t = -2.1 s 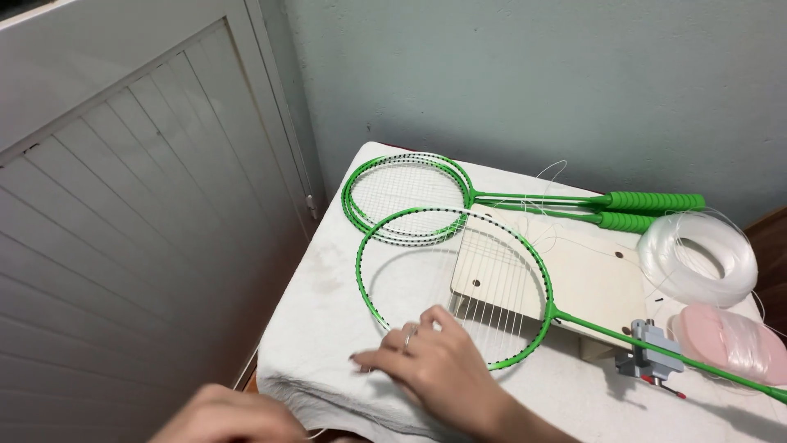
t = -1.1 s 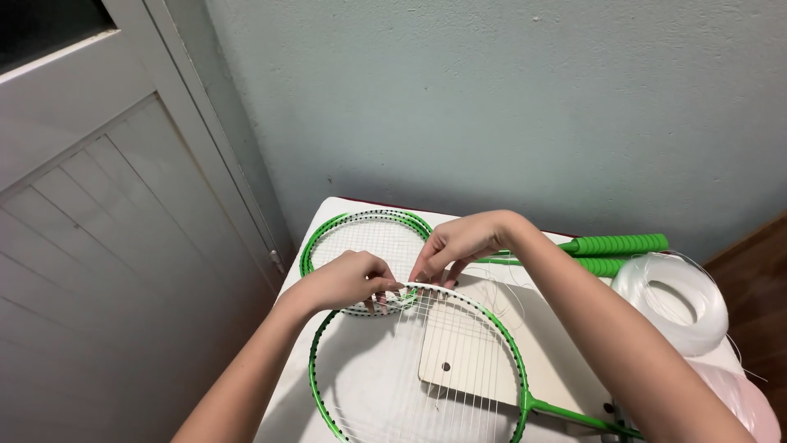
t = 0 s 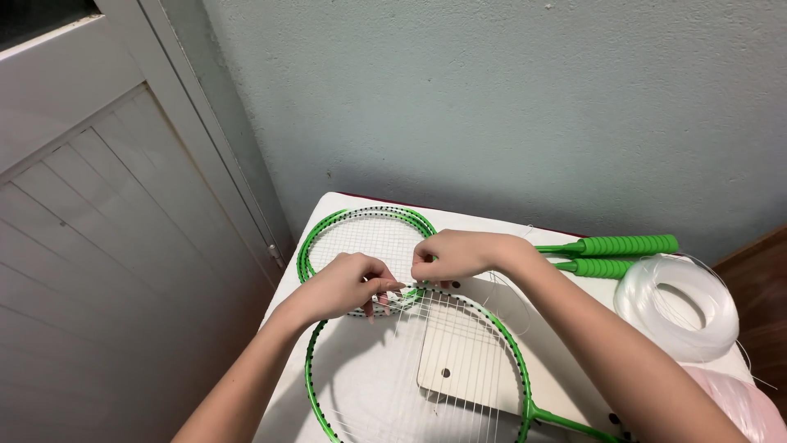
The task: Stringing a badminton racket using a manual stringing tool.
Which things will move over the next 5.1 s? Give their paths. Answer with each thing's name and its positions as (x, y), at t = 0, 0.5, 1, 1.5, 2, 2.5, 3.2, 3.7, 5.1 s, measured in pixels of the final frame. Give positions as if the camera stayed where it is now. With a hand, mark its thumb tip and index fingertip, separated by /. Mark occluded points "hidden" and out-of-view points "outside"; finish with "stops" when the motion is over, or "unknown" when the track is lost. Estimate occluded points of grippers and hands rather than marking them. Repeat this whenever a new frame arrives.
thin white racket string: (413, 285) (404, 279) (407, 264) (417, 249) (420, 238) (413, 252) (421, 179) (465, 187) (486, 139)
left hand: (401, 285)/(391, 298) (397, 284)/(392, 297) (390, 274)/(385, 299) (388, 276)/(385, 302) (385, 278)/(385, 303) (387, 277)/(388, 301) (424, 172)/(419, 180) (426, 270)/(422, 269) (434, 161)/(441, 166)
right hand: (419, 279)/(430, 282) (407, 277)/(418, 281) (409, 261)/(415, 265) (414, 251)/(418, 253) (422, 247)/(430, 251) (415, 250)/(422, 257) (426, 244)/(408, 234) (484, 150)/(477, 156) (509, 187)/(530, 164)

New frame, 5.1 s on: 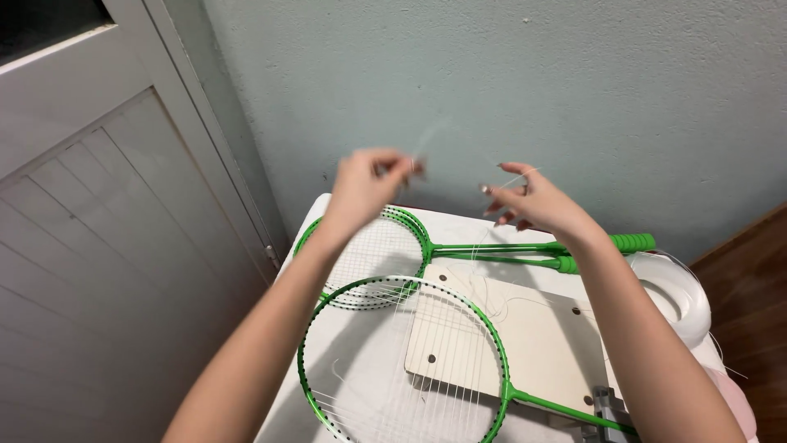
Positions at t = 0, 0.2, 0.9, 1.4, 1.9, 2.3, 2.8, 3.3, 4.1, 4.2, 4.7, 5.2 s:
thin white racket string: (461, 148) (492, 209) (395, 290) (374, 314) (356, 428) outside outside outside outside outside outside outside
left hand: (414, 168)/(421, 172) (433, 165)/(427, 129) (375, 286)/(373, 303) (363, 286)/(367, 305) (330, 293)/(333, 276) outside outside outside outside outside outside outside
right hand: (485, 192)/(506, 171) (486, 228)/(504, 203) (412, 291)/(403, 271) (390, 352)/(386, 350) outside/(348, 415) outside/(424, 426) outside outside/(424, 442) outside outside outside outside

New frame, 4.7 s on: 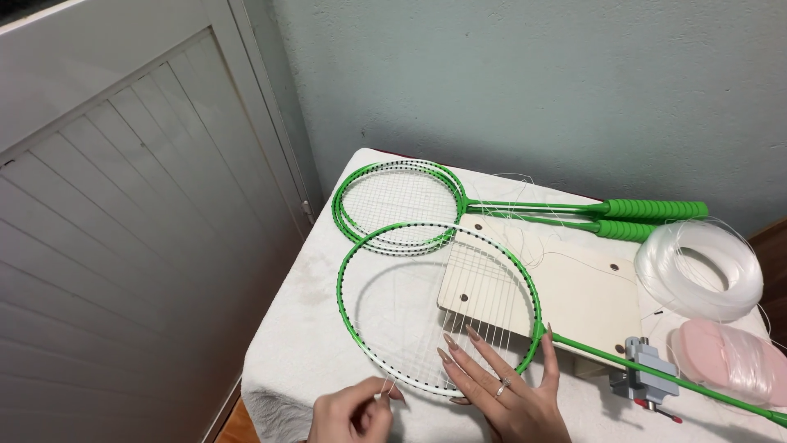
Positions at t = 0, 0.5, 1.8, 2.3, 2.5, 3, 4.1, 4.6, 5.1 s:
thin white racket string: (386, 391) (389, 382) hidden (331, 417) (367, 420) (320, 421) (268, 392) (357, 414) (382, 412)
left hand: (373, 401)/(393, 402) (377, 389)/(383, 382) unknown
right hand: (462, 397)/(449, 369) (464, 393)/(447, 369) (467, 388)/(445, 366) (375, 406)/(368, 395) outside/(366, 441) (378, 410)/(370, 404) (378, 413)/(369, 384) (375, 417)/(370, 404) (403, 418)/(395, 375)

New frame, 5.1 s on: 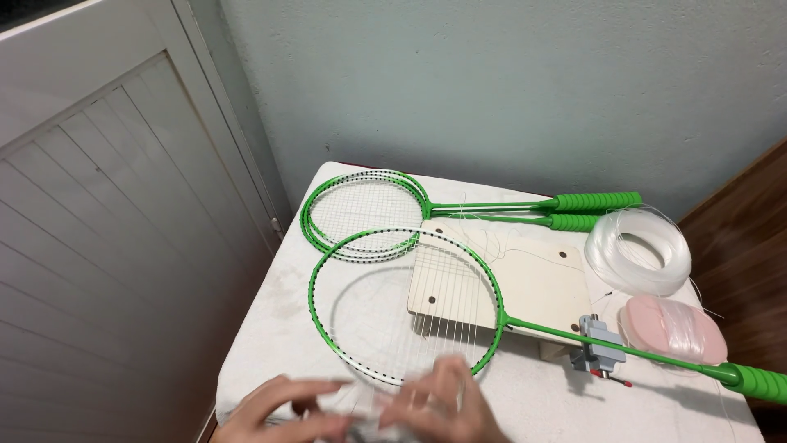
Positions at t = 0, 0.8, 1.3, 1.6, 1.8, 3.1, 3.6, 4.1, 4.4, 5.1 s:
thin white racket string: (363, 406) (327, 411) (339, 424) (355, 421) (364, 384) (404, 223) (409, 223) (410, 224) (412, 227) (420, 206)
left hand: (335, 415)/(349, 400) (311, 430)/(315, 415) (331, 409)/(348, 356) (317, 413)/(332, 400) unknown
right hand: (383, 410)/(373, 370) (399, 417)/(394, 390) (364, 431)/(362, 433) (413, 412)/(413, 411) (464, 268)/(463, 247) (417, 216)/(410, 224) (417, 211)/(412, 217) (414, 224)/(414, 229) (412, 221)/(414, 225) (420, 194)/(418, 210)

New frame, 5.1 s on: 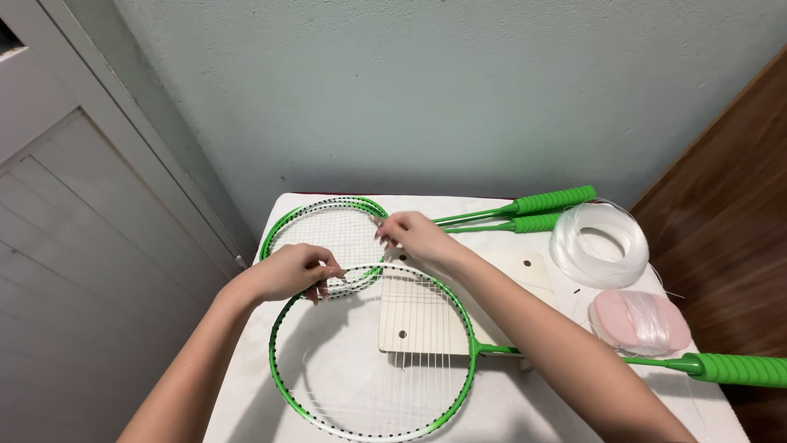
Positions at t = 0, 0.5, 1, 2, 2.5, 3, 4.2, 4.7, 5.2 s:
thin white racket string: (380, 241) (366, 243) (369, 250) (381, 238) (365, 253) (496, 182) (380, 250) (389, 224) (649, 186)
right hand: (377, 230)/(378, 245) (368, 236)/(369, 244) (372, 257)/(379, 261) (382, 241)/(386, 245) (373, 256)/(360, 253) (520, 170)/(513, 179) (376, 263)/(383, 257) (391, 226)/(395, 225) (720, 163)/(714, 171)

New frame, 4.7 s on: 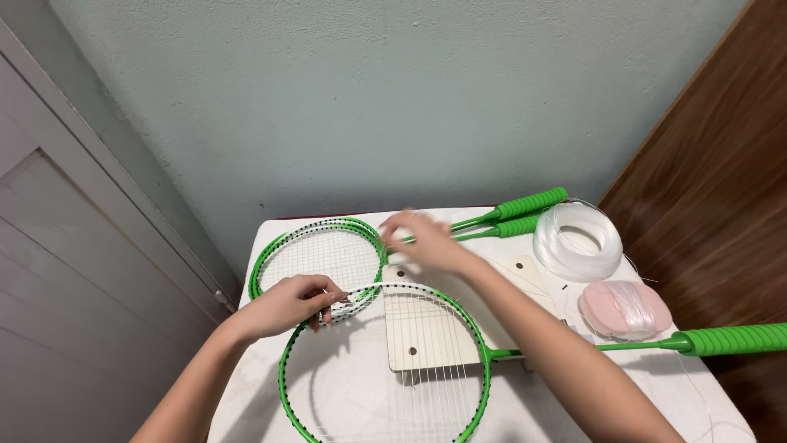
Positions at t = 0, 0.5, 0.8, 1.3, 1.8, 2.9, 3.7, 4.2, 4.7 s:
thin white racket string: (386, 244) (620, 182) (705, 195) (371, 281) (547, 138) outside outside outside outside
left hand: (341, 294)/(341, 309) (340, 297)/(340, 311) (337, 295)/(342, 308) (341, 296)/(339, 312) (343, 297)/(343, 312) outside outside outside (304, 366)/(283, 336)
right hand: (388, 245)/(391, 244) (679, 157)/(675, 164) outside (372, 278)/(368, 277) (555, 149)/(564, 149) outside outside outside outside

